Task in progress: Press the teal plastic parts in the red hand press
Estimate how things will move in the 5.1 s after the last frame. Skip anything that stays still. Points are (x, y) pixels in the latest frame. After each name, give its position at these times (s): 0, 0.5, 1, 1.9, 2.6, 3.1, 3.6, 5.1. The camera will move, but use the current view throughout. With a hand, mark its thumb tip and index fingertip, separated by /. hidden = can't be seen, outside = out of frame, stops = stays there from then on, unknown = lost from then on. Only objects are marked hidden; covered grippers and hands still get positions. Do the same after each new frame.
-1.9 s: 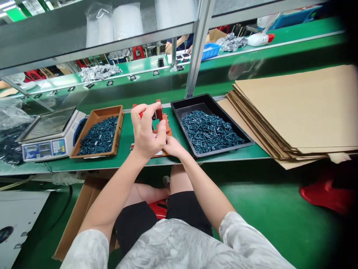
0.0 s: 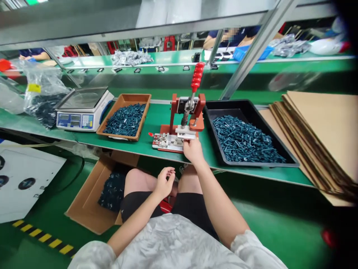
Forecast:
thin teal plastic part: hidden hidden hidden hidden (195, 146) (198, 147) (203, 147) hidden
right hand: (186, 140)/(181, 137) (172, 173)/(163, 170) (225, 139)/(225, 139) (237, 139)/(233, 137) (196, 148)/(191, 146) (196, 148)/(194, 148) (201, 149)/(198, 147) (183, 140)/(178, 136)

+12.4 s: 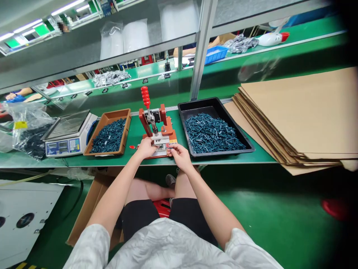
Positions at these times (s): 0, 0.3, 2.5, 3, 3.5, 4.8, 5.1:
left hand: (158, 146)/(160, 141) (158, 146)/(159, 145) (147, 101)/(139, 90) (161, 111)/(159, 100) (146, 143)/(144, 137) (112, 194)/(116, 195) (106, 167)/(107, 163)
right hand: (169, 149)/(168, 147) (170, 147)/(168, 146) (165, 147)/(165, 147) (165, 147)/(163, 147) (162, 147)/(159, 145) (190, 144)/(188, 142) (196, 143)/(195, 143)

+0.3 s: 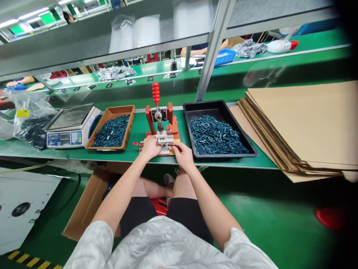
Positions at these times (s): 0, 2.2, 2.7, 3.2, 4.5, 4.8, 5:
left hand: (161, 144)/(162, 143) (158, 96)/(149, 85) (169, 108)/(169, 97) (150, 140)/(148, 134) (112, 188)/(115, 190) (107, 161)/(109, 157) (121, 143)/(119, 141)
right hand: (173, 146)/(171, 144) (167, 145)/(167, 145) (167, 145)/(165, 145) (165, 146)/(162, 143) (194, 144)/(191, 141) (199, 143)/(198, 143) (201, 142)/(199, 144)

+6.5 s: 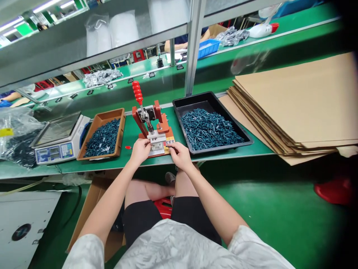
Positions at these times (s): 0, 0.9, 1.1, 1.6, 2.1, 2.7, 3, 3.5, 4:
red ribbed press lever: (138, 93) (138, 93) (138, 93) (138, 93) (138, 93) (138, 93) (138, 100) (138, 88) (137, 95)
left hand: (151, 144)/(153, 145) (156, 150)/(156, 144) (156, 150)/(156, 145) (156, 150)/(156, 146) (130, 140)/(129, 137) (130, 125)/(134, 120) (150, 103)/(141, 88) (139, 90)/(136, 75) (133, 142)/(140, 141)
right hand: (170, 148)/(167, 146) (159, 144)/(155, 141) (159, 145)/(154, 142) (160, 144)/(154, 141) (159, 144)/(154, 141) (161, 143)/(159, 143) stops

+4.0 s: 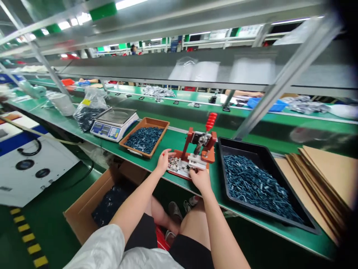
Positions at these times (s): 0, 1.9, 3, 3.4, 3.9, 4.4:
thin teal plastic part: hidden (200, 180) (189, 173) (200, 173) (202, 174) (200, 171)
small teal plastic piece: hidden hidden (182, 171) (183, 159) hidden hidden
left hand: (169, 152)/(175, 153) (143, 137)/(144, 140) (184, 175)/(187, 168) (182, 161)/(184, 162) (187, 163)/(188, 164) (187, 163)/(188, 162)

